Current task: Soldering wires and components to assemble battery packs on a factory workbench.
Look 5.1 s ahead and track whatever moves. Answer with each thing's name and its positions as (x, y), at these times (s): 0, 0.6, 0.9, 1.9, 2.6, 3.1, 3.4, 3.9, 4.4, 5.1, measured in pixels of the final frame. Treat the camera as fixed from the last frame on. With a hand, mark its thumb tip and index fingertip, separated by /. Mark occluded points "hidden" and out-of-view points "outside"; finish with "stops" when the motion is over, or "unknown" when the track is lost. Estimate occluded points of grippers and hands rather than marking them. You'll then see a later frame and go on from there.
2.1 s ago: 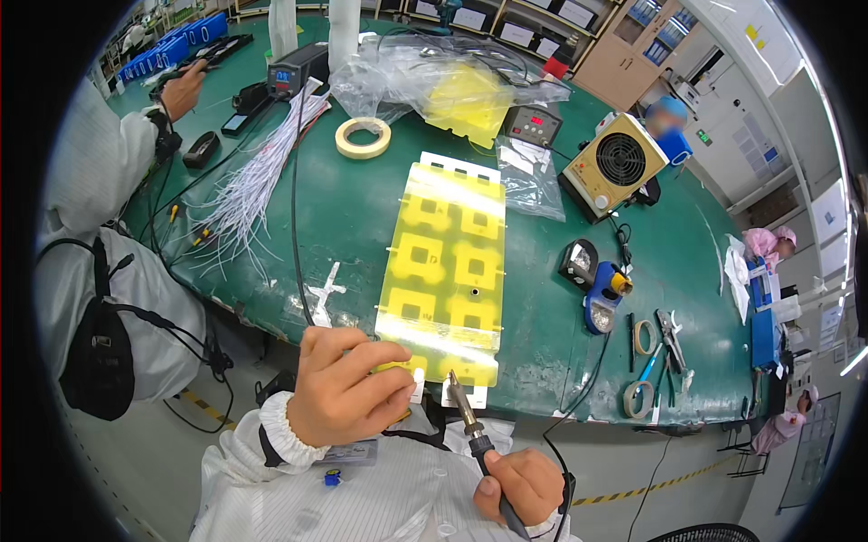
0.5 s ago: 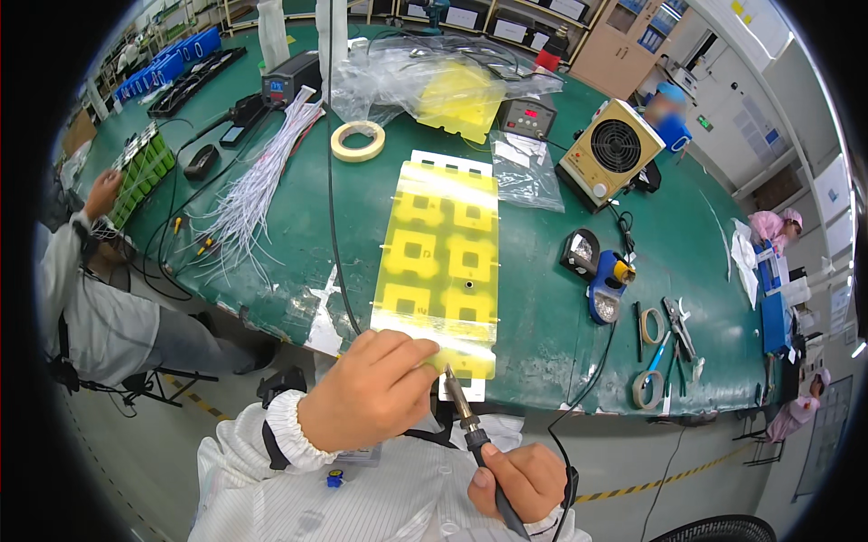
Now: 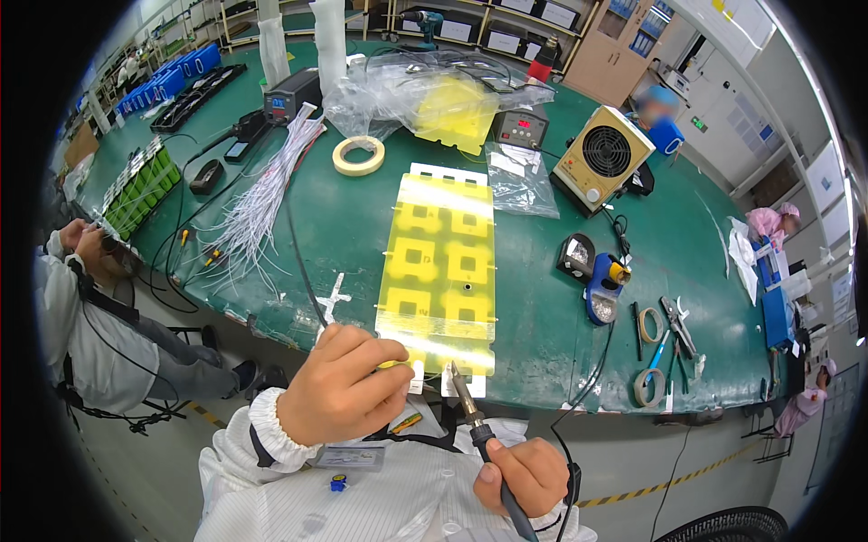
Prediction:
solder wire in black sleeve: (304, 271) (328, 271) (329, 271) (323, 266) (330, 265) (337, 265) (317, 268) (298, 273) (319, 273) (333, 270)
left hand: (397, 381)/(403, 372) (407, 380)/(410, 374) (409, 379)/(411, 373) (421, 375)/(422, 372) (427, 376)/(431, 368) (425, 376)/(435, 368) (397, 375)/(410, 363) (398, 381)/(414, 372) (410, 383)/(412, 376) (419, 380)/(426, 370)

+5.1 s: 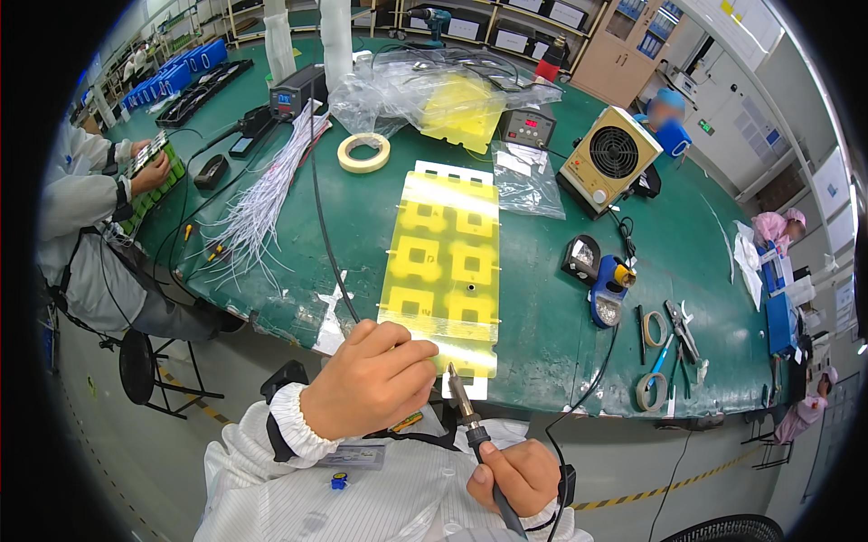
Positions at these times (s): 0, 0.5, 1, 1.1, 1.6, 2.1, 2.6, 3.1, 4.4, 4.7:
soldering iron: (477, 436) (476, 437) (479, 436) (479, 436) (479, 437) (479, 436) (483, 436) (483, 435) (452, 434) (451, 433)
solder wire in black sleeve: (335, 268) (332, 267) (311, 267) (313, 267) (331, 267) (281, 260) (318, 268) (279, 268) (300, 262) (312, 263)
left hand: (420, 381)/(426, 370) (424, 376)/(432, 368) (405, 377)/(418, 367) (410, 379)/(416, 368) (423, 378)/(428, 370) (400, 368)/(411, 357) (409, 377)/(414, 369) (357, 372)/(360, 360) (387, 372)/(395, 367) (390, 369)/(395, 363)
right hand: (482, 459)/(484, 447) (481, 459)/(483, 448) (482, 459)/(486, 447) (482, 459)/(486, 447) (483, 460)/(487, 446) (482, 459)/(485, 446) (486, 461)/(490, 448) (487, 461)/(491, 448) (457, 460)/(457, 451) (457, 460)/(457, 451)

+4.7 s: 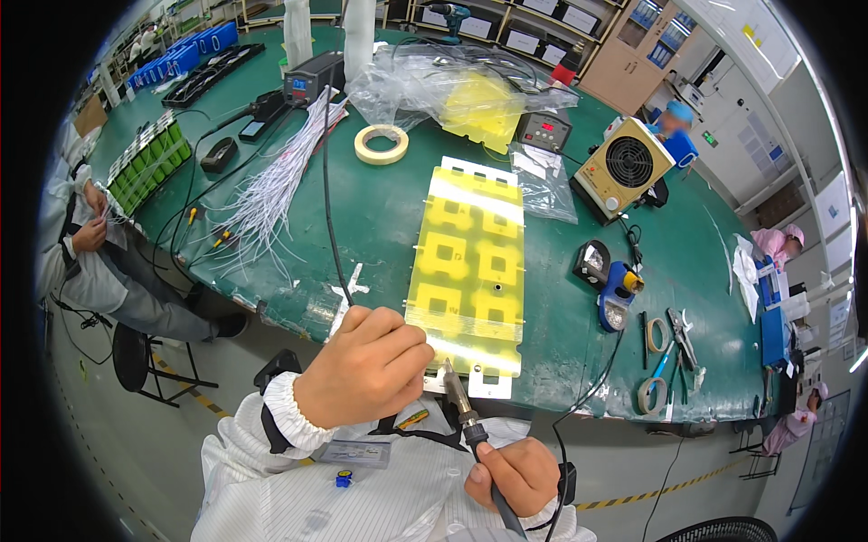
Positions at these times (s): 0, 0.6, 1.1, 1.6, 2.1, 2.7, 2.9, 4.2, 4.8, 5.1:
solder wire in black sleeve: (335, 255) (322, 254) (331, 256) (332, 253) (329, 255) (271, 285) (285, 296) (355, 261) (356, 260) (272, 248)
left hand: (412, 367)/(420, 361) (415, 368)/(423, 362) (406, 369)/(411, 368) (415, 369)/(418, 367) (397, 378)/(409, 371) (337, 416)/(343, 417) (361, 386)/(368, 387) (421, 371)/(423, 366) (422, 370)/(432, 363) (389, 360)/(405, 354)

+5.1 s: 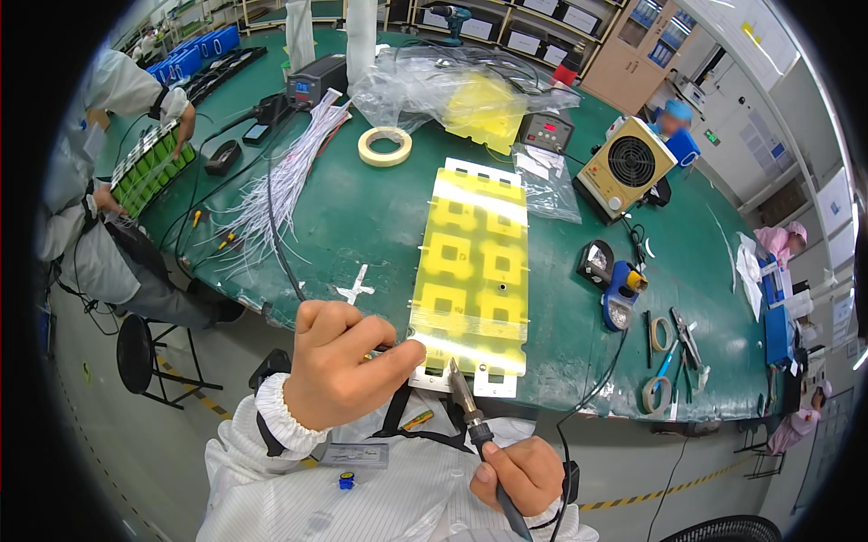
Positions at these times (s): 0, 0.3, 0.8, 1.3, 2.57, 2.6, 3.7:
soldering iron: (480, 434) (481, 434) (480, 432) (480, 432) (486, 430) (486, 430) (641, 351)
solder wire in black sleeve: (278, 249) (318, 252) (334, 254) (346, 254) (275, 230) (275, 230) (303, 222)
left hand: (394, 359)/(410, 354) (407, 366)/(415, 361) (429, 366)/(434, 362) (432, 368)/(437, 363) (360, 335)/(359, 331) (360, 335)/(359, 331) (331, 317)/(332, 312)
right hand: (483, 458)/(485, 449) (488, 459)/(490, 450) (485, 457)/(487, 448) (484, 458)/(486, 448) (492, 458)/(497, 446) (492, 458)/(497, 446) (628, 363)/(629, 355)

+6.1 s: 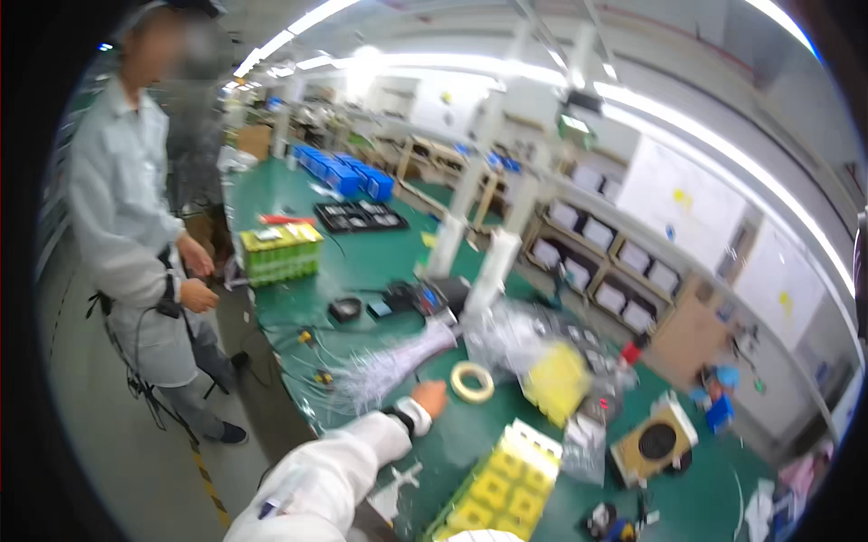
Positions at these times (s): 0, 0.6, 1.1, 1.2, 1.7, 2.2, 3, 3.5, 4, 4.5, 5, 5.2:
left hand: (438, 397)/(433, 394) (400, 414)/(391, 413) (393, 457)/(384, 452) (404, 456)/(390, 454) (383, 452)/(378, 447) (387, 457)/(383, 455) (369, 456)/(366, 453) (384, 466)/(380, 462) (381, 469)/(375, 463) (378, 471)/(373, 467) (385, 473)/(380, 466) (373, 470)/(368, 465)

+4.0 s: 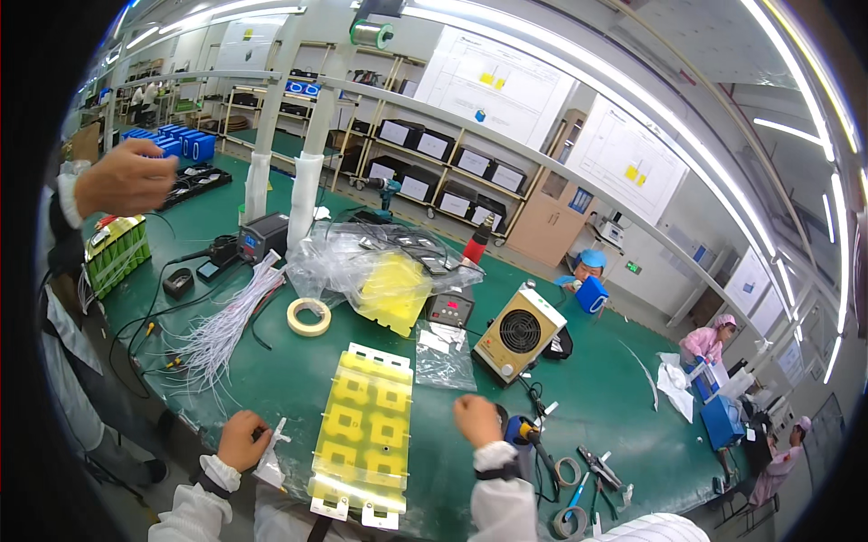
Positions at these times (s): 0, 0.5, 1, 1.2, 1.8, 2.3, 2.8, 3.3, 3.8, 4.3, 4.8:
right hand: (456, 401)/(459, 403) (443, 382)/(449, 377) (437, 361)/(446, 349) (425, 354)/(434, 344) (419, 359)/(430, 348) (428, 366)/(439, 354) (425, 370)/(438, 358) (425, 376)/(438, 365) (419, 376)/(433, 363) (429, 392)/(441, 376) (438, 390)/(442, 388)

